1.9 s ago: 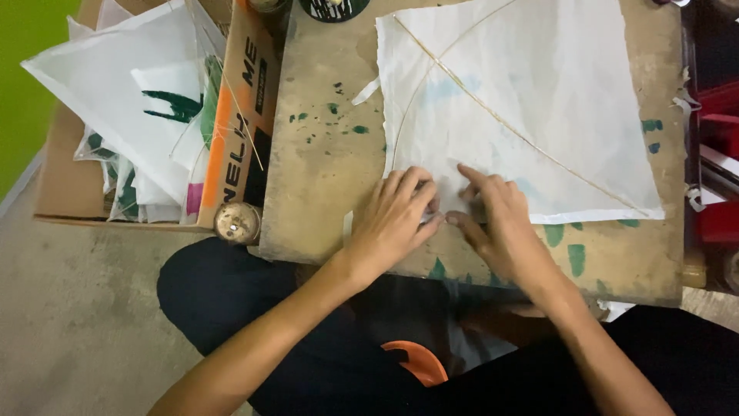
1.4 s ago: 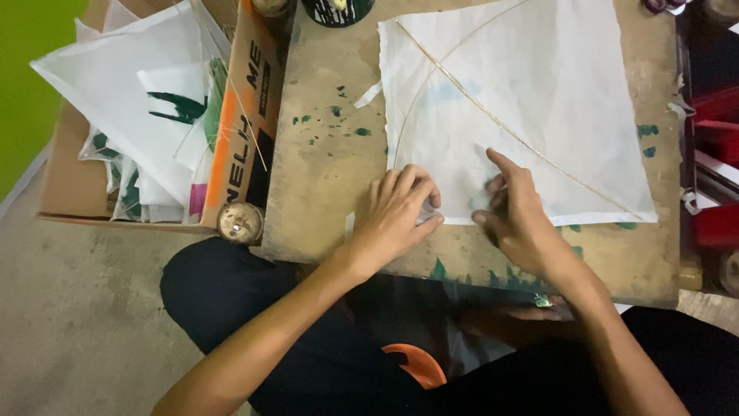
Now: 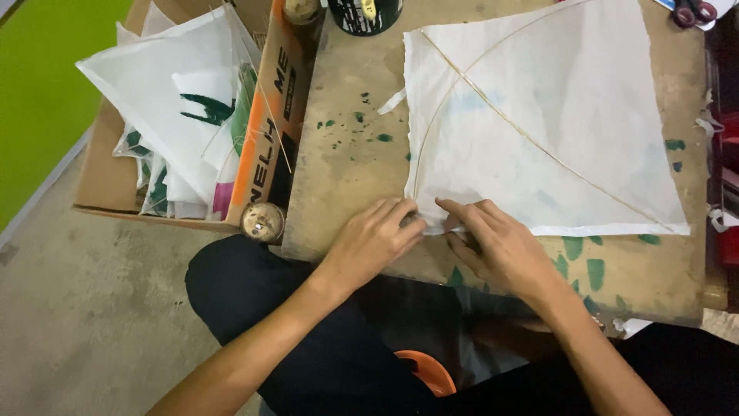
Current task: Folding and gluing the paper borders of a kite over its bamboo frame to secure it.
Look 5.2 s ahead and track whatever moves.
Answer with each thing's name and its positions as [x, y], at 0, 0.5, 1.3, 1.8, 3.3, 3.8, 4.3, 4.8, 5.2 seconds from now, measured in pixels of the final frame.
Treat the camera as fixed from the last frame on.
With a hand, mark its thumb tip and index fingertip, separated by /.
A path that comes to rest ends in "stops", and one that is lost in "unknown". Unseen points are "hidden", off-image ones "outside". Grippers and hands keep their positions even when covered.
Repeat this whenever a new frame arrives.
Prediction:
left hand: [414, 237]/[420, 223] [415, 238]/[420, 220] [423, 230]/[421, 223] [422, 227]/[413, 222] [438, 225]/[414, 202] [442, 224]/[414, 201] [441, 224]/[412, 202] [432, 219]/[415, 204] [442, 228]/[433, 218]
right hand: [453, 238]/[440, 202] [454, 240]/[447, 199] [452, 236]/[444, 190] [453, 230]/[444, 183] [510, 235]/[537, 164] [580, 236]/[632, 169] [649, 229]/[707, 165] [669, 187]/[700, 174] [507, 228]/[511, 181]

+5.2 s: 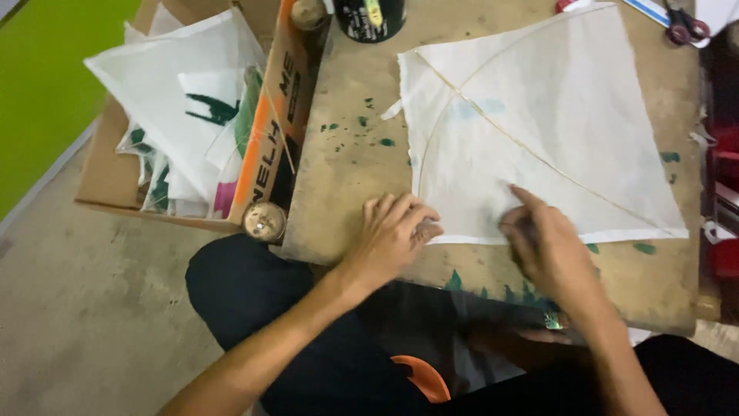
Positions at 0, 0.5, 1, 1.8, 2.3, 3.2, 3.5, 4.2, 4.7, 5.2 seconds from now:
white paper kite with bamboo frame: [533, 139] [535, 137] [535, 140] [537, 140] [544, 163] [537, 147] [551, 159] [461, 212] [438, 211] [489, 196]
left hand: [441, 231]/[432, 221] [411, 240]/[417, 228] [414, 241]/[413, 233] [466, 258]/[477, 238] [494, 217]/[498, 183] [479, 240]/[502, 177] [505, 267]/[515, 210] [593, 274]/[597, 223] [395, 276]/[356, 240] [413, 250]/[356, 194]
right hand: [504, 233]/[510, 188] [437, 250]/[427, 219] [430, 262]/[426, 233] [671, 254]/[710, 228] [568, 309]/[554, 290] [610, 229]/[631, 174] [675, 202]/[714, 148] [655, 236]/[670, 194] [564, 193]/[578, 161] [613, 249]/[644, 227]

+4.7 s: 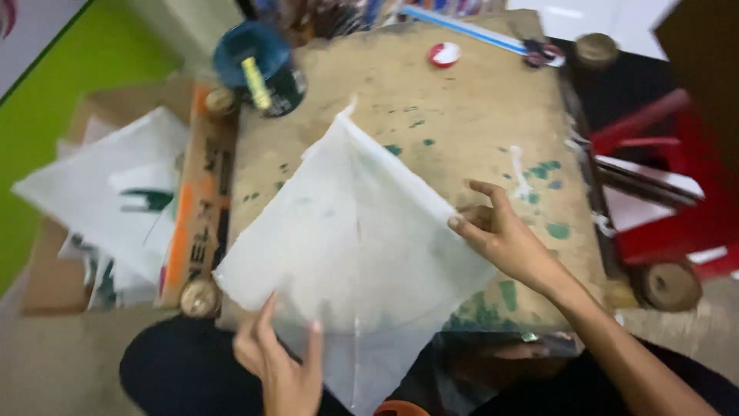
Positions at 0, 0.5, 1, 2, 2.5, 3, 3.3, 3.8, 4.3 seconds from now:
white paper kite with bamboo frame: [356, 254] [395, 233] [422, 229] [415, 230] [408, 221] [428, 221] [427, 224] [427, 224] [421, 221]
small white paper scrap: [518, 173] [518, 173] [526, 198] [543, 247] [571, 200] [599, 153] [594, 170] [589, 175] [602, 191]
left hand: [316, 326]/[273, 299] [324, 299]/[268, 254] [418, 221]/[426, 189] [483, 190]/[461, 158] [482, 218]/[471, 179] [505, 214]/[491, 172] [529, 191]/[537, 167] [529, 205]/[525, 170] [531, 243]/[540, 198]
right hand: [452, 220]/[469, 186] [513, 262]/[538, 235] [498, 234]/[491, 197] [559, 233]/[561, 190] [578, 202]/[595, 168] [607, 176]/[612, 154] [603, 200]/[615, 167] [598, 188]/[600, 172] [599, 209]/[600, 177]

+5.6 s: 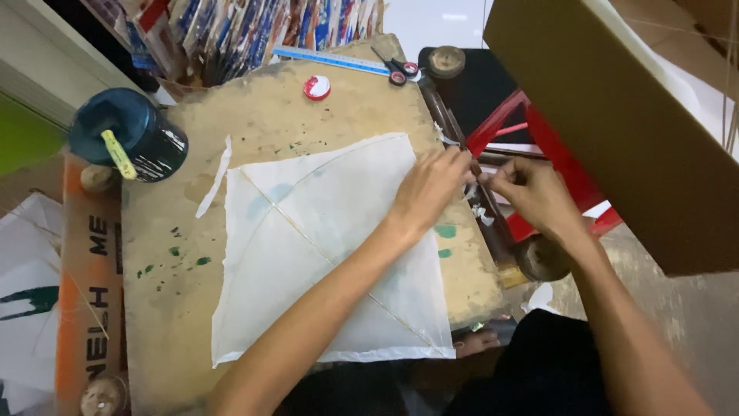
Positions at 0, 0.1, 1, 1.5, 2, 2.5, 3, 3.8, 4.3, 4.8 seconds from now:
white paper kite with bamboo frame: [329, 254] [329, 254] [329, 254] [340, 261] [289, 257] [302, 248] [291, 265] [310, 272] [369, 268] [377, 256]
small red cap of white glue: [316, 88] [316, 88] [316, 88] [316, 88] [316, 88] [317, 85] [431, 133] [415, 156] [424, 170] [394, 186]
small white paper scrap: [476, 185] [474, 177] [463, 173] [420, 171] [374, 169] [351, 155] [330, 142] [330, 142] [343, 131] [358, 126]
left hand: [473, 175]/[470, 168] [467, 174]/[468, 167] [465, 183]/[461, 176] [464, 188]/[461, 192] [384, 173]/[368, 174] [313, 91]/[303, 60] [375, 207]/[336, 170] [328, 193]/[321, 166] [347, 171]/[345, 132] [360, 165]/[359, 131]
right hand: [485, 187]/[490, 184] [492, 177]/[495, 191] [478, 168]/[478, 159] [323, 99]/[330, 59] [323, 104]/[332, 61] [318, 101]/[320, 59] [425, 151]/[444, 96] [413, 180]/[427, 118] [417, 191]/[432, 132] [415, 203]/[415, 145]

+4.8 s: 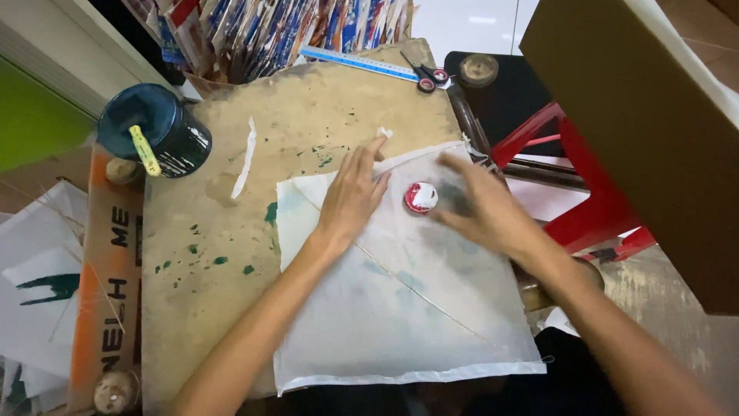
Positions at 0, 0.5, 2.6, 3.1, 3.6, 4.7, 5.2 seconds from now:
small white paper scrap: [385, 134] [492, 183] [469, 232] stops
left hand: [384, 174]/[386, 139] [475, 200]/[485, 191] unknown
right hand: [440, 218]/[443, 157] [500, 186]/[498, 172] [432, 165]/[438, 123] [466, 179]/[463, 140] [508, 197]/[501, 181] [492, 227]/[495, 193] [485, 226]/[494, 190]

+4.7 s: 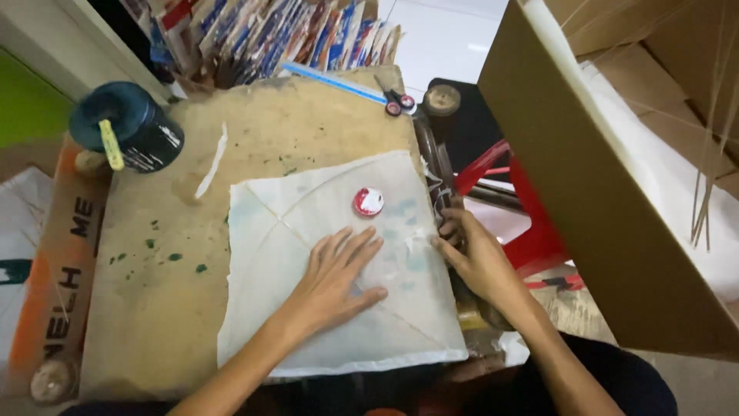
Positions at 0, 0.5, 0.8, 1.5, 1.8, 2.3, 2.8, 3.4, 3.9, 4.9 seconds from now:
left hand: [386, 295]/[382, 244] [392, 281]/[387, 240] [419, 260]/[417, 219] [421, 268]/[420, 224] [415, 272]/[416, 226] [417, 273]/[417, 222] [423, 272]/[423, 221] [428, 257]/[425, 215] [444, 309]/[433, 220] [442, 307]/[429, 221]
right hand: [435, 245]/[442, 213] [428, 243]/[441, 211] [426, 242]/[438, 212] [439, 236]/[440, 204] [422, 179]/[422, 149] [447, 155]/[459, 141] [435, 215]/[440, 186] [434, 222]/[433, 189] [437, 220]/[438, 183] [461, 205]/[462, 215]

